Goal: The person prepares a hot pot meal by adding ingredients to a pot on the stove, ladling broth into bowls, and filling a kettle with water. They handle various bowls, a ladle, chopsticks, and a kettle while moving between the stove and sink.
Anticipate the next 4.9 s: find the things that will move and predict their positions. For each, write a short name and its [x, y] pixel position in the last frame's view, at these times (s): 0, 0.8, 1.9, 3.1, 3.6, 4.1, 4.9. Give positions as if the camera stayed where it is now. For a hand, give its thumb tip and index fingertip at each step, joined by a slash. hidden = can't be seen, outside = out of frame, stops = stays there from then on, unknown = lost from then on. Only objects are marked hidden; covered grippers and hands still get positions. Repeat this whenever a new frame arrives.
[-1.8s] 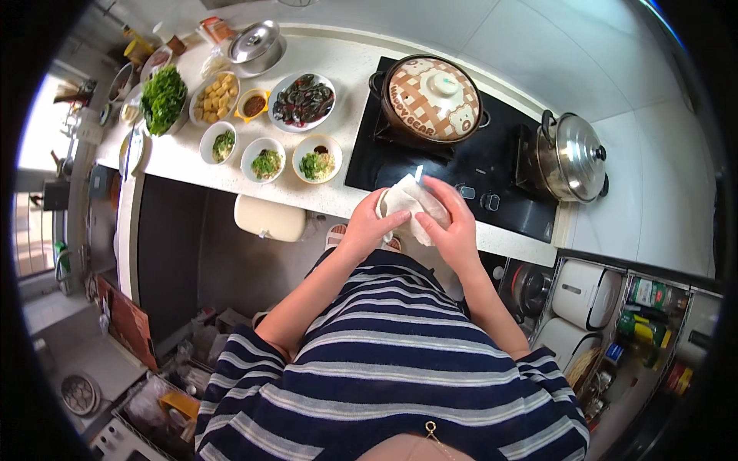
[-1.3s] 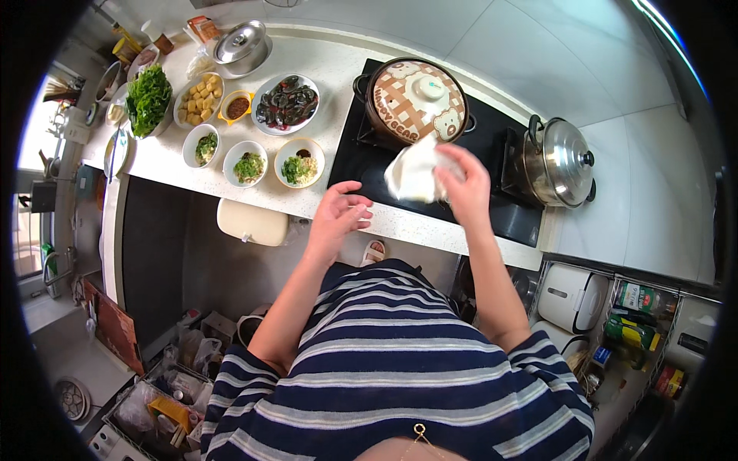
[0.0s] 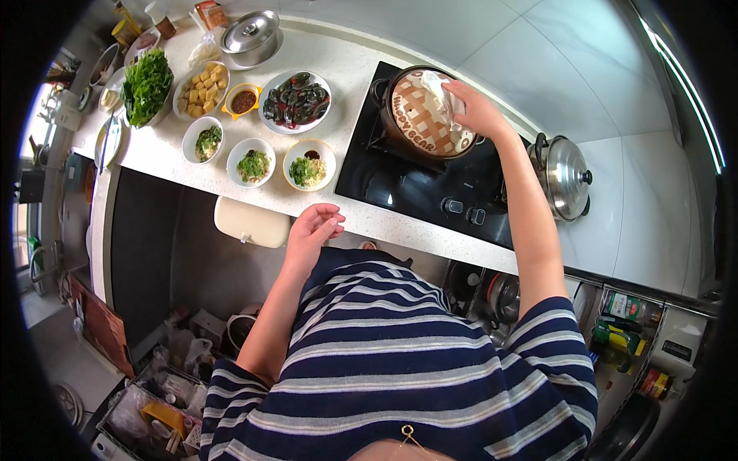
white cloth: [443, 92] [449, 94] [455, 98] [400, 197] [200, 151] [120, 163] hidden
patterned ceramic pot lid: [431, 112] [434, 113] [435, 112] [372, 208] [153, 184] [85, 193] [81, 319]
left hand: [333, 219]/[337, 210] [328, 224]/[330, 215] [305, 228]/[307, 221] [288, 287]/[291, 281] [188, 269]/[192, 263] [129, 261]/[132, 256] [117, 300]/[120, 296]
right hand: [456, 114]/[445, 85] [443, 107]/[449, 83] [454, 109]/[453, 78] [406, 204]/[399, 171] [198, 165]/[187, 134] [114, 170]/[107, 155] [97, 316]/[89, 313]

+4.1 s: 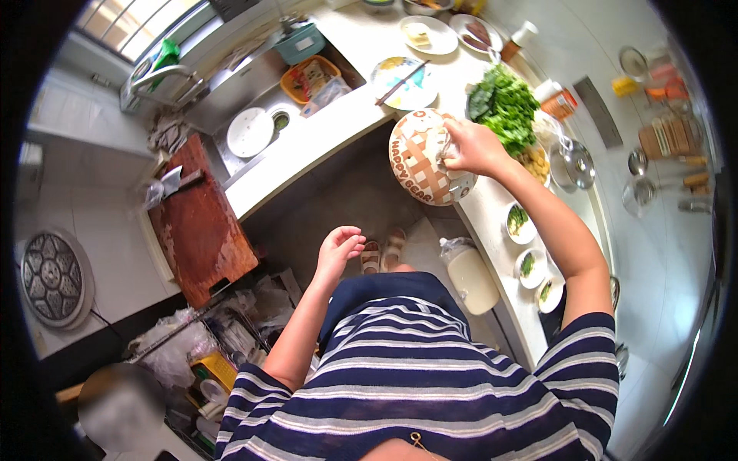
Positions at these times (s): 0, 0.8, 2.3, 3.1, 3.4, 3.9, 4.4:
white cloth: [447, 150] hidden hidden hidden [201, 242] stops
patterned ceramic pot lid: [431, 157] [211, 221] [208, 244] stops
steel ladle with wooden handle: [657, 160] [657, 160] [657, 160] [647, 157] [648, 161] [653, 180] [592, 314]
left hand: [357, 235]/[360, 231] [276, 242]/[279, 238] [426, 175]/[430, 173] [483, 158]/[484, 158] [487, 167]/[489, 167] [481, 165]/[482, 165] [480, 201]/[479, 203]
right hand: [449, 158]/[449, 130] [213, 226]/[198, 209] [579, 183]/[577, 178] [678, 150]/[676, 156] [684, 151]/[680, 153] [675, 179]/[674, 182] [588, 321]/[590, 320]

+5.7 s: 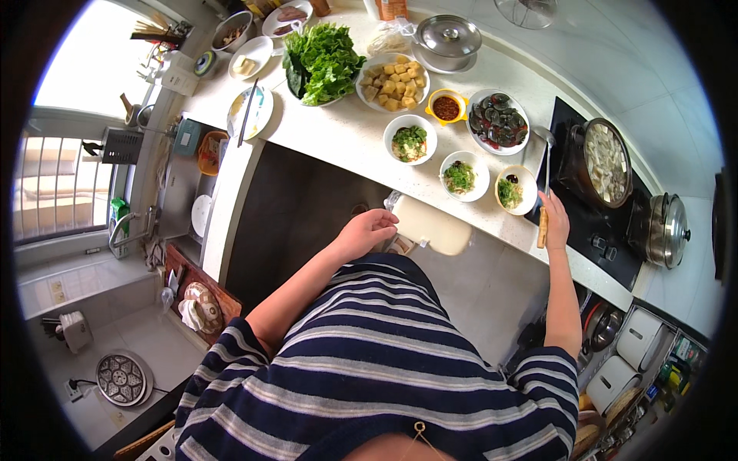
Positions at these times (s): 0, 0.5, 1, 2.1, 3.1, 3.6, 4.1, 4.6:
steel ladle with wooden handle: [547, 184] [534, 182] stops
small white bowl: hidden hidden hidden hidden [523, 273] [504, 281] [531, 280] [409, 256]
left hand: [392, 230]/[395, 223] [393, 231]/[397, 222] [397, 233]/[401, 225] [429, 259]/[431, 252] [506, 291]/[502, 292] [492, 312]/[489, 315] [502, 289]/[504, 295] [376, 266]/[390, 261]
right hand: [548, 209]/[542, 191] [538, 209]/[537, 184] [524, 255]/[521, 254] [562, 266]/[552, 250] [533, 290]/[528, 289] [498, 284]/[513, 271] [538, 288]/[547, 272] [431, 268]/[427, 239]

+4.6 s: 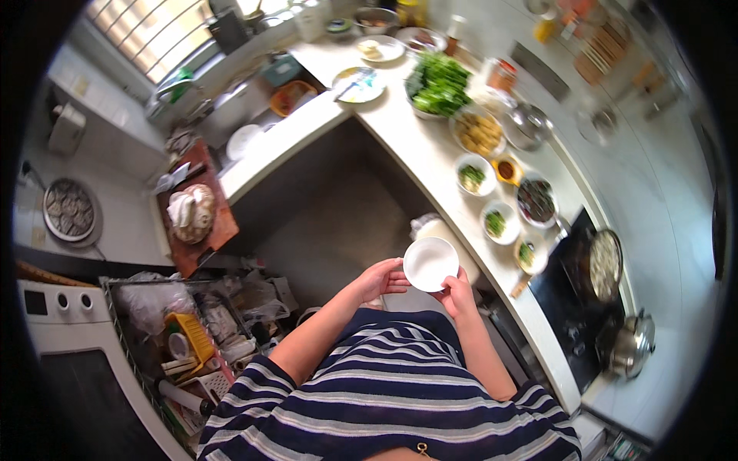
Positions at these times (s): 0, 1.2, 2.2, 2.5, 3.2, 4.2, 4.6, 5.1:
small white bowl: [430, 264] [305, 53] [302, 44] stops
left hand: [397, 259]/[409, 262] [274, 128]/[281, 130] [255, 135]/[261, 137] [253, 146]/[259, 146] [261, 142]/[267, 142] [325, 168]/[328, 170] [363, 203]/[370, 206] [441, 309]/[445, 312]
right hand: [443, 283]/[447, 260] [312, 61]/[314, 60] [283, 55]/[281, 65] [287, 62]/[283, 65] [282, 82]/[278, 83] [372, 173]/[368, 172] [408, 234]/[405, 229] [474, 346]/[472, 339]

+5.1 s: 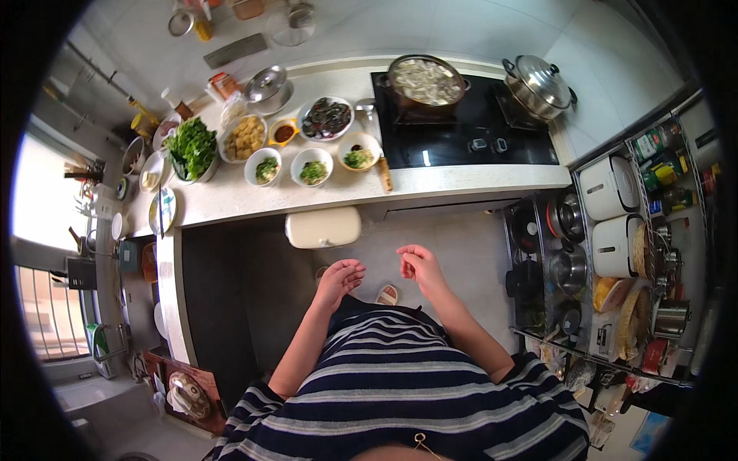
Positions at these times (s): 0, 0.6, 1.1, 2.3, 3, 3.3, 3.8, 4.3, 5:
left hand: [350, 265]/[357, 262] [449, 228]/[452, 229] [481, 225]/[480, 223] [482, 438]/[482, 433] outside unknown
right hand: [405, 255]/[398, 253] [489, 244]/[485, 239] [526, 236]/[521, 232] [527, 391]/[523, 390] [507, 447]/[503, 445] outside outside outside outside

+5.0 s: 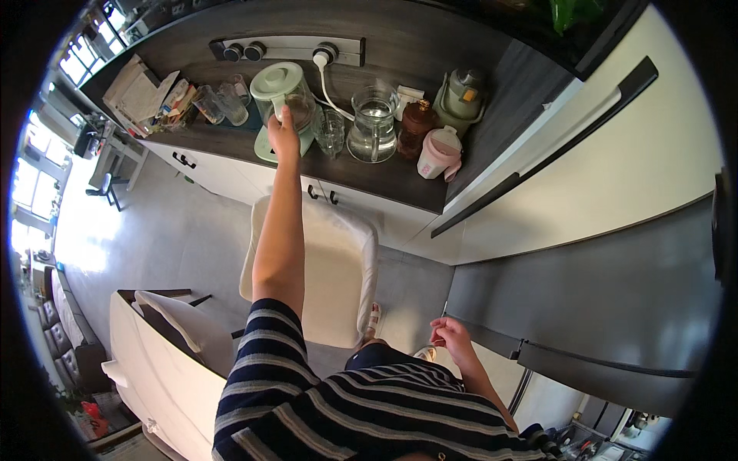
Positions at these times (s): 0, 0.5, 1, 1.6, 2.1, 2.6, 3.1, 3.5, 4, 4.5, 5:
glass kettle with pale green handle: [285, 101] [254, 127] [421, 359] [546, 448] [606, 433] [639, 401] [661, 357] [673, 321] [681, 277] [684, 249] [682, 241]
pale green kettle lid: [277, 81] [242, 114] [440, 367] [559, 453] [614, 436] [647, 401] [670, 357] [680, 320] [689, 276] [694, 248] [675, 264]
left hand: [286, 107]/[289, 115] [242, 172]/[251, 167] [357, 341]/[364, 341] [544, 425]/[533, 430] [604, 415]/[598, 418] [636, 390]/[631, 394] [654, 354]/[649, 357] [665, 320]/[661, 323] [674, 277]/[672, 279] [677, 249]/[675, 248] [678, 236]/[675, 239]
right hand: [438, 329]/[432, 326] [424, 327]/[418, 323] [458, 371]/[454, 365] [513, 457]/[515, 454] [560, 451]/[560, 448] [629, 413]/[629, 410] [658, 359]/[658, 356] [667, 325]/[668, 319] [678, 281]/[678, 277] [683, 256]/[683, 254] [668, 270]/[668, 267]

